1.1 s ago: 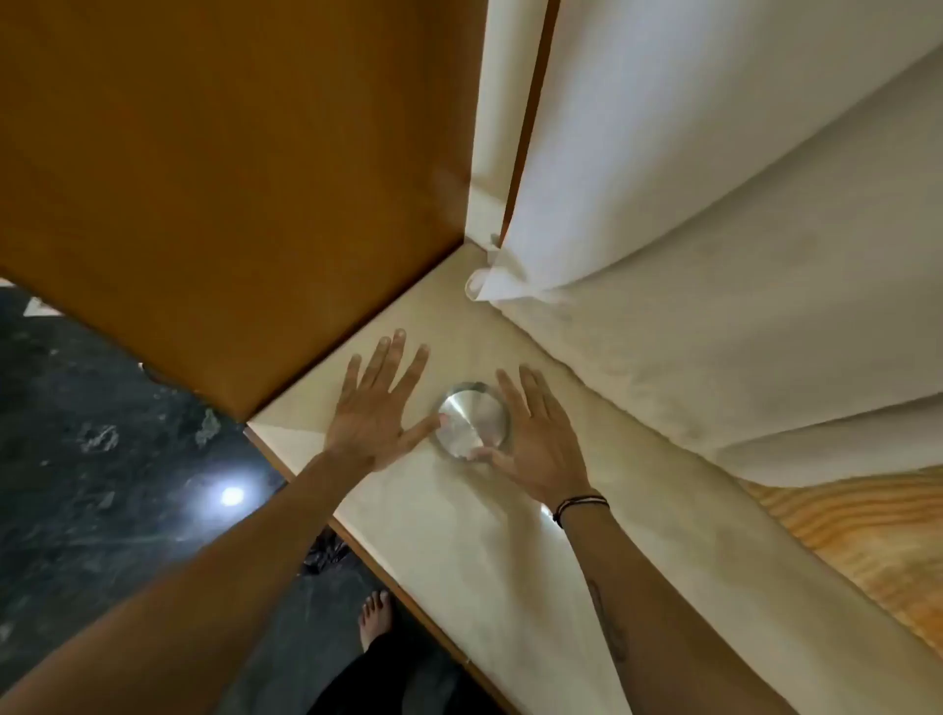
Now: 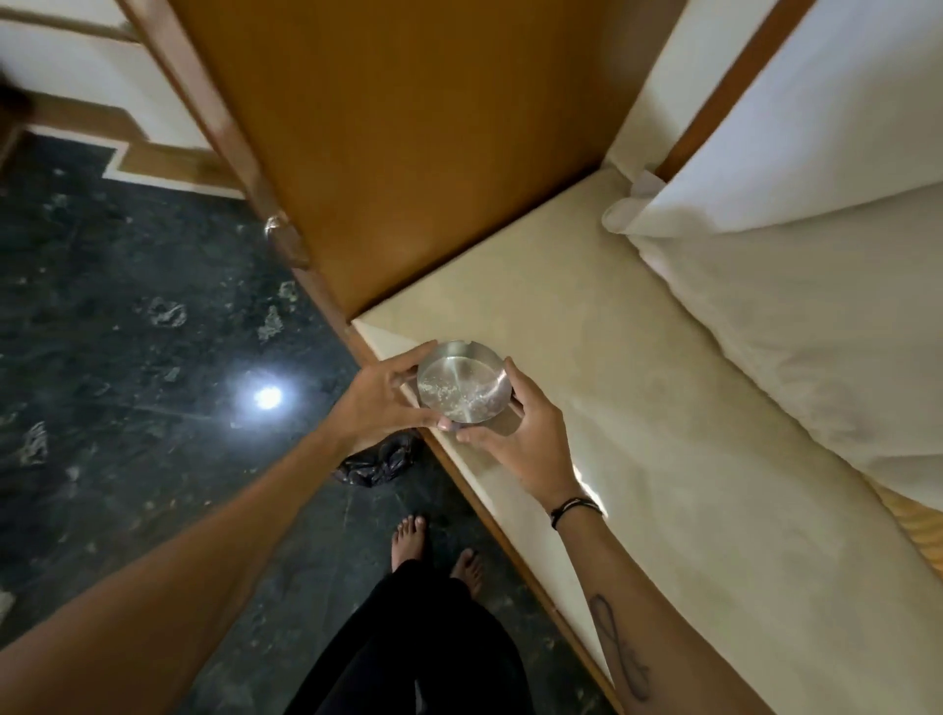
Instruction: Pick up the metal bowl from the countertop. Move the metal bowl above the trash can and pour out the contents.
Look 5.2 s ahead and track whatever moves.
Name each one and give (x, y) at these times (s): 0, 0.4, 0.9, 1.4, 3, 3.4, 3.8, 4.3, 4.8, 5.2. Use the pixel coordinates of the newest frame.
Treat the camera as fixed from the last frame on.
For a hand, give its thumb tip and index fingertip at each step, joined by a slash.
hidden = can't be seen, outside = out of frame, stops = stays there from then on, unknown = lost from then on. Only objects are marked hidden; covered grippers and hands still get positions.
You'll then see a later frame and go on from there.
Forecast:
round metal ashtray bowl: (464, 383) (305, 432) (330, 455) (350, 439) (387, 423) (379, 433) (377, 434) stops
left hand: (454, 430)/(451, 343) (294, 471)/(281, 411) (318, 483)/(318, 436) (335, 453)/(335, 429) (305, 515)/(300, 511) (332, 512)/(333, 509) (322, 512)/(326, 511) (322, 512)/(324, 512) (320, 521)/(318, 516) (321, 519)/(317, 511)
right hand: (448, 431)/(502, 358) (294, 469)/(348, 394) (323, 487)/(366, 436) (356, 445)/(374, 440) unknown

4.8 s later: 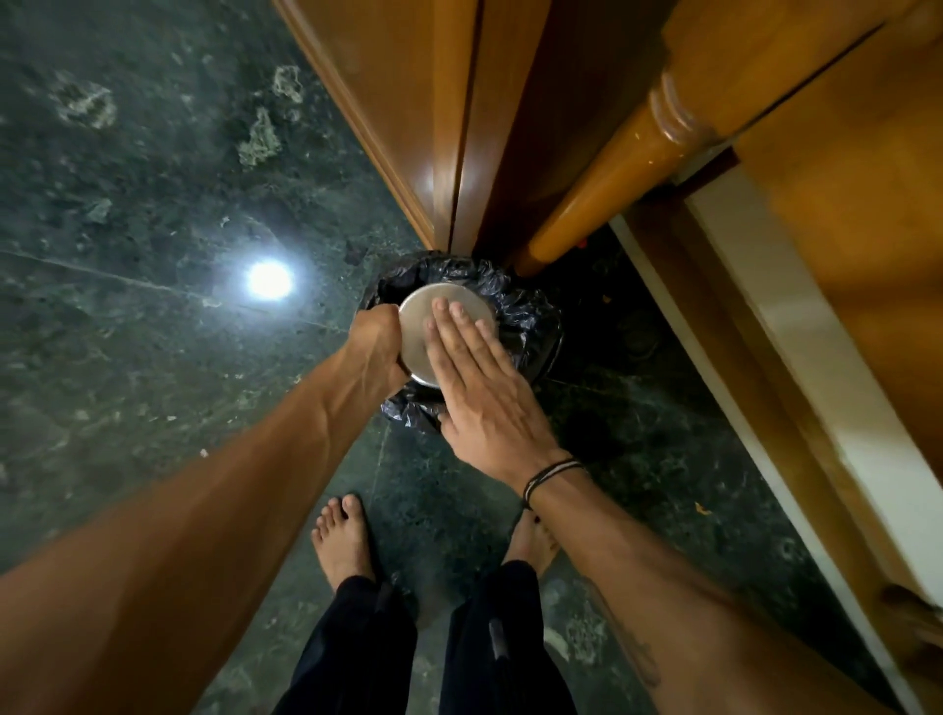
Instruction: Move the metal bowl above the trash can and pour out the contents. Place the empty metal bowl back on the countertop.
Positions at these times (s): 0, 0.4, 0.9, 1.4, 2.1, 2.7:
round metal ashtray bowl: (448, 333) (439, 329) (440, 333) (431, 347) hidden hidden
left hand: (353, 473)/(347, 461) (354, 472)/(346, 454) (361, 470)/(354, 457) (371, 413)/(383, 395) unknown
right hand: (444, 396)/(438, 309) (450, 400)/(438, 319) (451, 381)/(450, 300) (445, 369)/(493, 305) unknown

